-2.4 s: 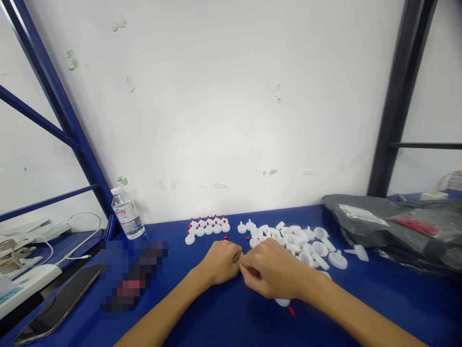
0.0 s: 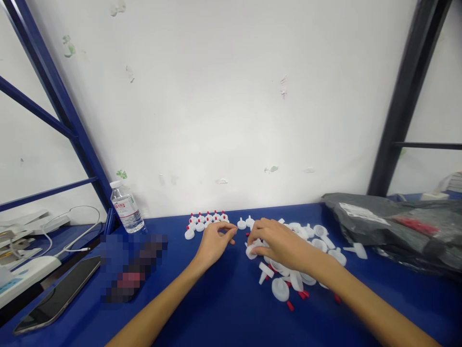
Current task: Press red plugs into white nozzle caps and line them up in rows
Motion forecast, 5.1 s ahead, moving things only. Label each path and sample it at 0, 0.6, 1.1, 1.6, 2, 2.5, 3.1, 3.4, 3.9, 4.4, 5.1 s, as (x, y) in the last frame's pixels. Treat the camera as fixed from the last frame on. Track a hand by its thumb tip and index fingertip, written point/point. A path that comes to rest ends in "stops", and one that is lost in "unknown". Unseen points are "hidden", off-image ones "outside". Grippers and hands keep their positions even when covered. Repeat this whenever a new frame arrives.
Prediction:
white nozzle cap: (252, 251) (248, 245) (249, 246) (247, 243) (244, 236) (246, 229) (246, 231) (247, 232) (247, 233) (244, 231) (221, 238)
small red plug: (235, 228) (239, 233) (241, 234) (240, 231) (237, 226) (238, 224) (239, 225) (239, 225) (240, 227) (234, 225) (217, 230)
left hand: (236, 229)/(237, 231) (242, 230)/(243, 234) (244, 232)/(244, 234) (240, 229)/(243, 233) (238, 224)/(240, 229) (237, 223)/(238, 225) (239, 227)/(240, 225) (238, 225)/(241, 227) (241, 224)/(243, 229) (244, 226)/(242, 223) (221, 235)/(225, 226)
right hand: (252, 252)/(252, 250) (249, 249)/(247, 245) (250, 248)/(246, 247) (251, 243)/(245, 243) (247, 236)/(244, 233) (250, 229)/(244, 223) (245, 238)/(240, 222) (247, 237)/(238, 221) (244, 237)/(237, 223) (240, 236)/(237, 220) (251, 229)/(242, 221)

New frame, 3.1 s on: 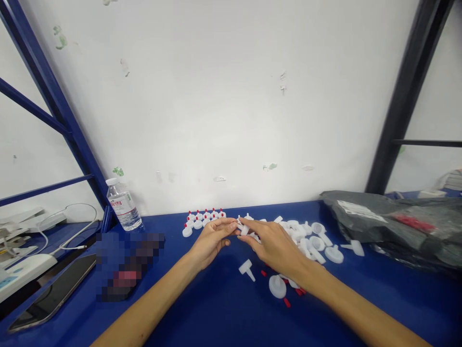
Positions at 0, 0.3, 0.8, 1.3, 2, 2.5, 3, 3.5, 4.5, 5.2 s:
white nozzle cap: (244, 228) (244, 230) (244, 231) (240, 229) (219, 235) (200, 231) stops
small red plug: (237, 223) (236, 223) (237, 224) (231, 222) (214, 228) (197, 223) stops
left hand: (237, 224)/(237, 223) (235, 222)/(238, 225) (238, 222)/(241, 226) (241, 224)/(239, 221) (218, 232)/(222, 224) (196, 228)/(202, 219) (205, 217)/(208, 213) (237, 252)/(238, 257) (238, 252)/(237, 259) (243, 239)/(248, 236)
right hand: (242, 236)/(237, 219) (245, 235)/(236, 218) (242, 235)/(234, 221) (238, 234)/(234, 218) (248, 227)/(240, 219) (249, 228)/(240, 223) (251, 226)/(241, 223) (245, 250)/(246, 251) (247, 257)/(252, 262) (252, 216)/(258, 224)

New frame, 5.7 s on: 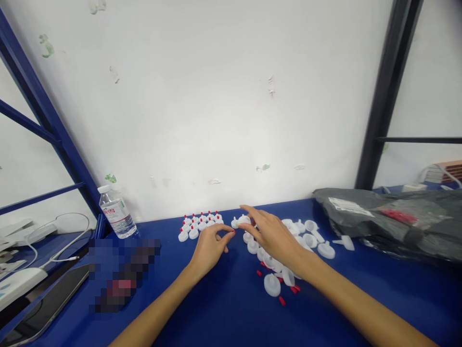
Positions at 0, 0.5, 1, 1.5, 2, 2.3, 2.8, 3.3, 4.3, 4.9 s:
white nozzle cap: (245, 222) (244, 220) (240, 221) (238, 223) (237, 224) (237, 223) (226, 222) (207, 230) hidden (202, 232)
small red plug: (235, 232) (239, 230) (234, 226) (230, 225) (229, 225) (229, 225) hidden hidden hidden (201, 225)
left hand: (236, 232)/(235, 234) (241, 231)/(240, 231) (236, 226)/(234, 226) (233, 225)/(232, 223) (232, 226)/(231, 225) (232, 224)/(231, 223) (221, 215)/(221, 214) (205, 226)/(209, 226) (212, 218)/(211, 228) (234, 253)/(233, 258)
right hand: (241, 224)/(240, 213) (242, 218)/(240, 220) (241, 221)/(237, 219) (240, 225)/(235, 218) (239, 227)/(233, 218) (240, 226)/(233, 217) (239, 225)/(234, 217) (243, 224)/(236, 222) (254, 207)/(254, 217) (239, 252)/(250, 262)

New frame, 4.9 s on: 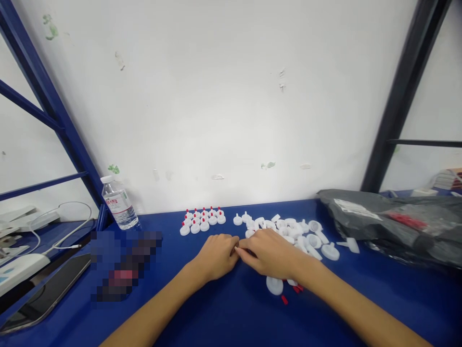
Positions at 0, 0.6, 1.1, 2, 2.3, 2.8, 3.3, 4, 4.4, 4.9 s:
small red plug: (261, 271) (261, 271) (261, 271) (261, 271) (262, 271) (260, 266) (255, 256) (245, 228) (246, 229) hidden
left hand: (236, 249)/(235, 254) (237, 249)/(236, 254) (238, 248)/(235, 255) (259, 267)/(254, 266) (265, 274)/(264, 270) (263, 274)/(263, 263) (257, 256)/(257, 259) (247, 230)/(250, 229) (247, 230)/(250, 230) (247, 232)/(249, 234)
right hand: (242, 248)/(252, 259) (243, 246)/(253, 257) (243, 243)/(253, 255) (254, 236)/(255, 238) (252, 220)/(252, 224) (251, 218)/(248, 225) (251, 216)/(250, 226) (246, 221)/(242, 222) (248, 221)/(242, 222) (244, 227)/(240, 223)

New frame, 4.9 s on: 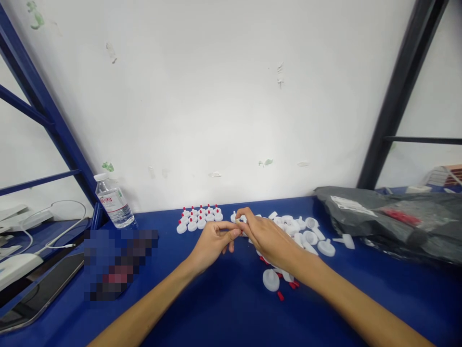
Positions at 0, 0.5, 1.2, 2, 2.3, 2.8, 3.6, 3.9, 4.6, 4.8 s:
white nozzle cap: (243, 221) (242, 220) (217, 228) (213, 225) stops
left hand: (243, 229)/(246, 232) (244, 229)/(247, 229) (215, 222)/(220, 219) (211, 218)/(214, 217) (209, 218)/(212, 217) (232, 231)/(234, 234) (246, 256)/(237, 264) (246, 255)/(237, 264) (256, 261)/(260, 256) (253, 258)/(259, 255)
right hand: (241, 225)/(237, 220) (239, 225)/(237, 219) (244, 216)/(238, 206) unknown

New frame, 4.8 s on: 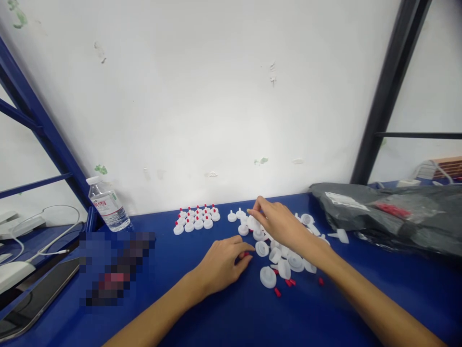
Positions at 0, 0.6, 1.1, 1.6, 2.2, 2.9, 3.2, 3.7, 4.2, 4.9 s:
white nozzle cap: (253, 223) (253, 228) (248, 227) (248, 226) (247, 224) (249, 233) (250, 232) (242, 228) (222, 227) (219, 224)
small red plug: (244, 254) (239, 250) (238, 232) (240, 229) (242, 229) (243, 232) (243, 231) (236, 221) (217, 221) (216, 218)
left hand: (250, 257)/(257, 253) (241, 255)/(248, 257) (240, 232)/(241, 234) (242, 230)/(245, 230) (244, 230)/(244, 230) (241, 235)/(246, 236) (243, 234)/(245, 233) (235, 223)/(235, 222) (219, 223)/(224, 223) (219, 223)/(221, 217)
right hand: (252, 210)/(257, 217) (244, 214)/(249, 225) (242, 213)/(246, 220) (241, 217)/(242, 218) (241, 213)/(243, 213) (239, 217)/(239, 219) (239, 214)/(239, 220) (246, 210)/(244, 216) stops

